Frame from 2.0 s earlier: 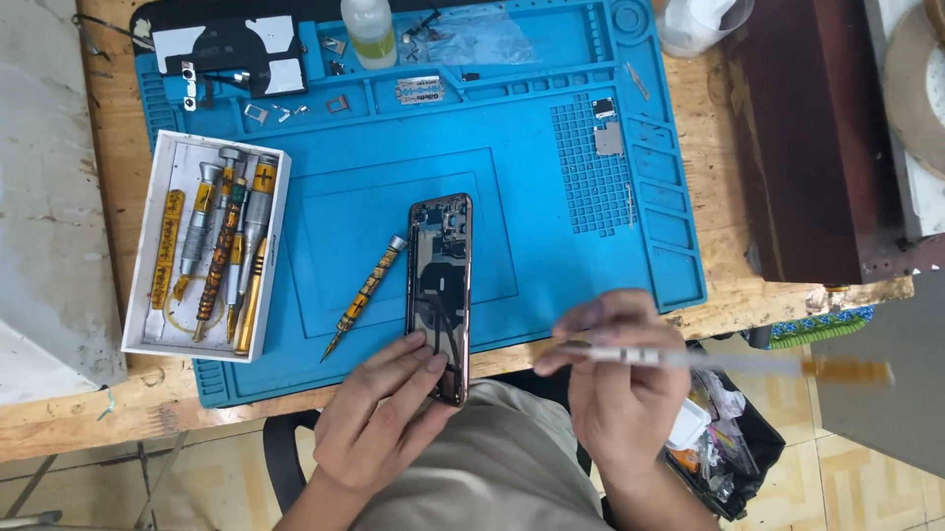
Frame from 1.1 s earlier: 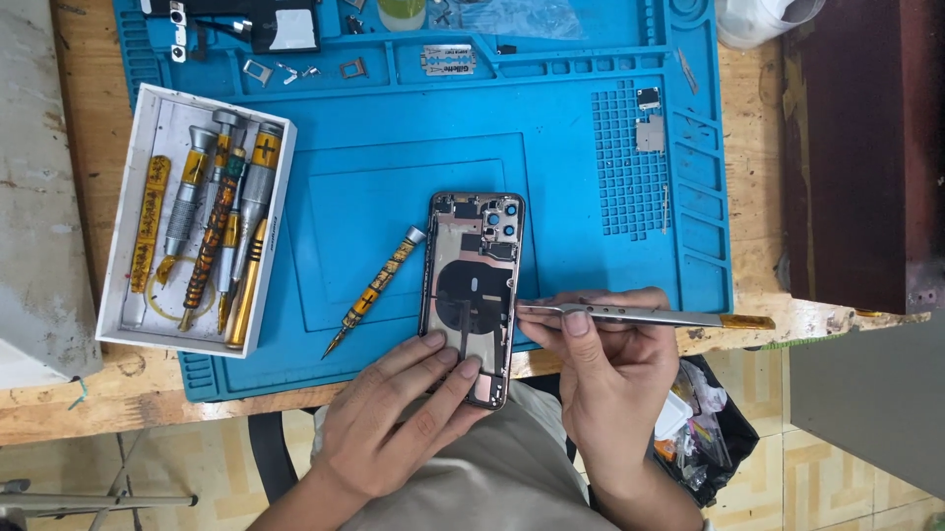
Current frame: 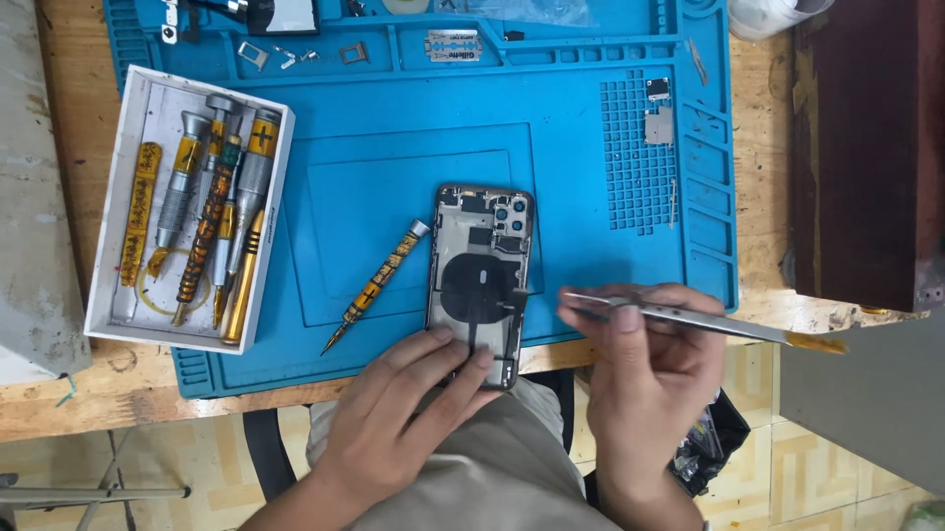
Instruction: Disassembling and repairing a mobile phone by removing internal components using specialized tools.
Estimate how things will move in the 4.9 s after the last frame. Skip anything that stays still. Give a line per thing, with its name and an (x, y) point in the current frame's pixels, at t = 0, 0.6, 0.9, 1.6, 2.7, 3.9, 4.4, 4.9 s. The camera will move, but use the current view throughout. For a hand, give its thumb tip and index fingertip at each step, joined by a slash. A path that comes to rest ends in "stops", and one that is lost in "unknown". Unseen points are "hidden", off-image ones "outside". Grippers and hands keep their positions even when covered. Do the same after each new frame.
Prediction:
dark-framed phone chassis with internal components: (480, 286) (484, 277) (491, 289) (403, 428) (396, 179) (443, 139) stops
metal tweezers with amber-taped end: (701, 320) (714, 353) (722, 361) (498, 353) (376, 198) hidden (600, 377) (603, 440)
silver phone back housing: hidden hidden hidden hidden hidden hidden (469, 412) (476, 371)
amber-wrapped precision screwdriver: (376, 285) (376, 285) (376, 285) (376, 285) (305, 285) hidden (314, 315) (314, 315)
left hand: (493, 395)/(486, 356) (505, 319)/(496, 296) (498, 322)/(492, 317) outside (309, 387)/(299, 371) (258, 404)/(277, 382) (261, 480)/(240, 506) (414, 498)/(384, 502)
right hand: (623, 307)/(642, 298) (666, 341)/(657, 328) (673, 355)/(660, 335) (380, 411)/(505, 304) (435, 265)/(318, 117) unknown

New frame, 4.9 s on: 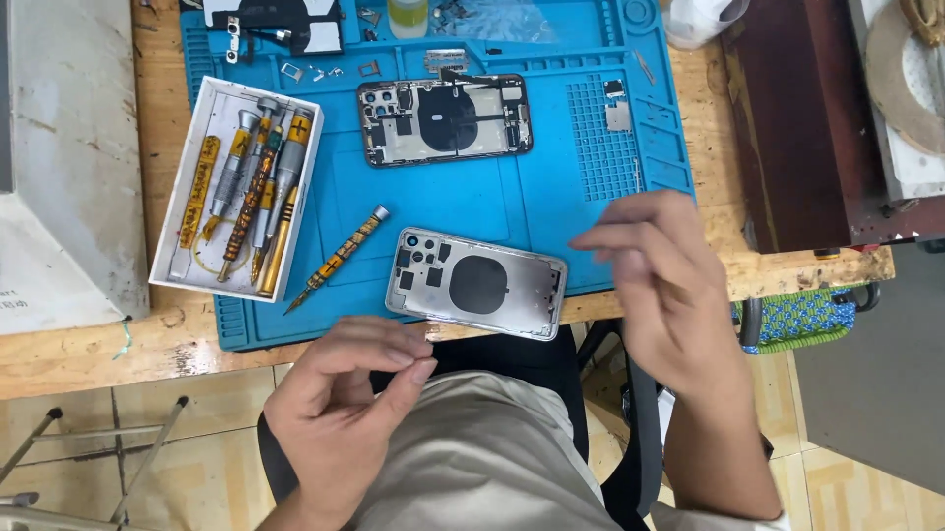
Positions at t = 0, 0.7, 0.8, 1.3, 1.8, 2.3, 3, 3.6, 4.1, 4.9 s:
metal tweezers with amber-taped end: (584, 323) (592, 400) (594, 399) (594, 410) (595, 377) (636, 324) (588, 277) (591, 279) (592, 283) (596, 289)
silver phone back housing: (477, 283) (477, 283) (477, 283) (477, 283) (477, 283) (491, 266) stops
left hand: (426, 364)/(402, 357) (455, 341)/(454, 327) (458, 342)/(453, 328) (462, 350)/(453, 336) (476, 352)/(454, 334) (474, 332)/(491, 247) (500, 318)/(483, 247) (492, 309)/(502, 255) (499, 336)/(507, 252) (502, 325)/(510, 248)
right hand: (626, 262)/(578, 242) (550, 394)/(539, 361) (552, 394)/(539, 359) (547, 405)/(534, 370) (573, 377)/(548, 350) (591, 295)/(585, 290) (545, 252)/(538, 257) (558, 255)/(546, 264) (556, 258)/(546, 265) (557, 263)/(551, 270)

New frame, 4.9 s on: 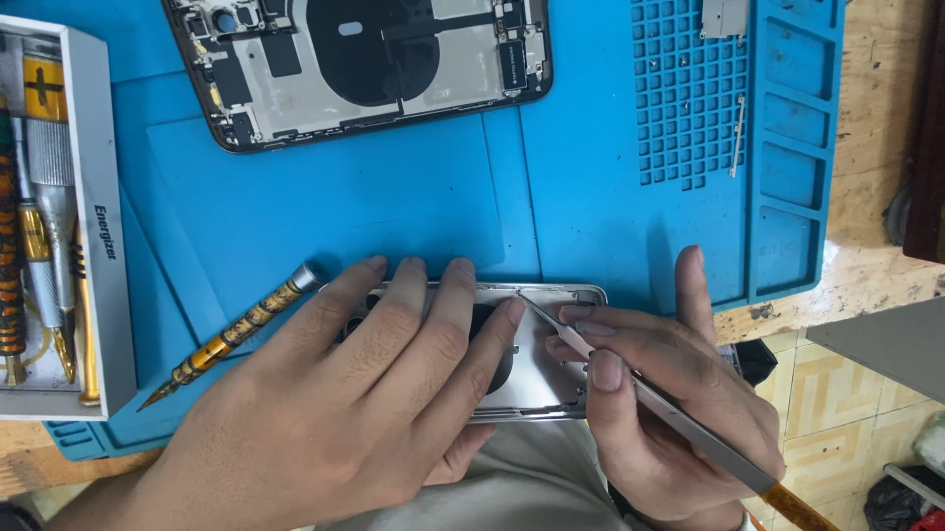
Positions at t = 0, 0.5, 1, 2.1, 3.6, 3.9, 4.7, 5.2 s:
metal tweezers with amber-taped end: (676, 417) (682, 418) (691, 410) (701, 403) (709, 396) stops
right hand: (603, 354)/(587, 342) (605, 349)/(586, 338) (610, 341)/(595, 338) (618, 334)/(613, 330) (618, 329)/(603, 325) stops

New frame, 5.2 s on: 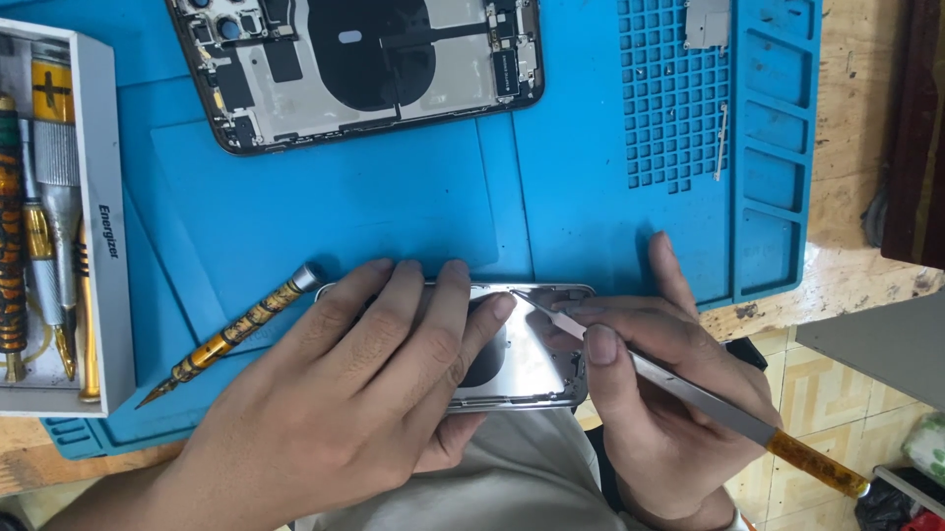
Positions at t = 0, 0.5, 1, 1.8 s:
metal tweezers with amber-taped end: (688, 391) (689, 390) (708, 435) (657, 384)
silver phone back housing: (471, 345) (473, 344) (474, 347) (462, 317)
left hand: (495, 430)/(501, 299) (494, 427)/(504, 299) (470, 404)/(479, 388) (479, 396)/(458, 321)
right hand: (602, 327)/(589, 321) (602, 327)/(590, 319) (622, 387)/(599, 360) (565, 337)/(549, 330)

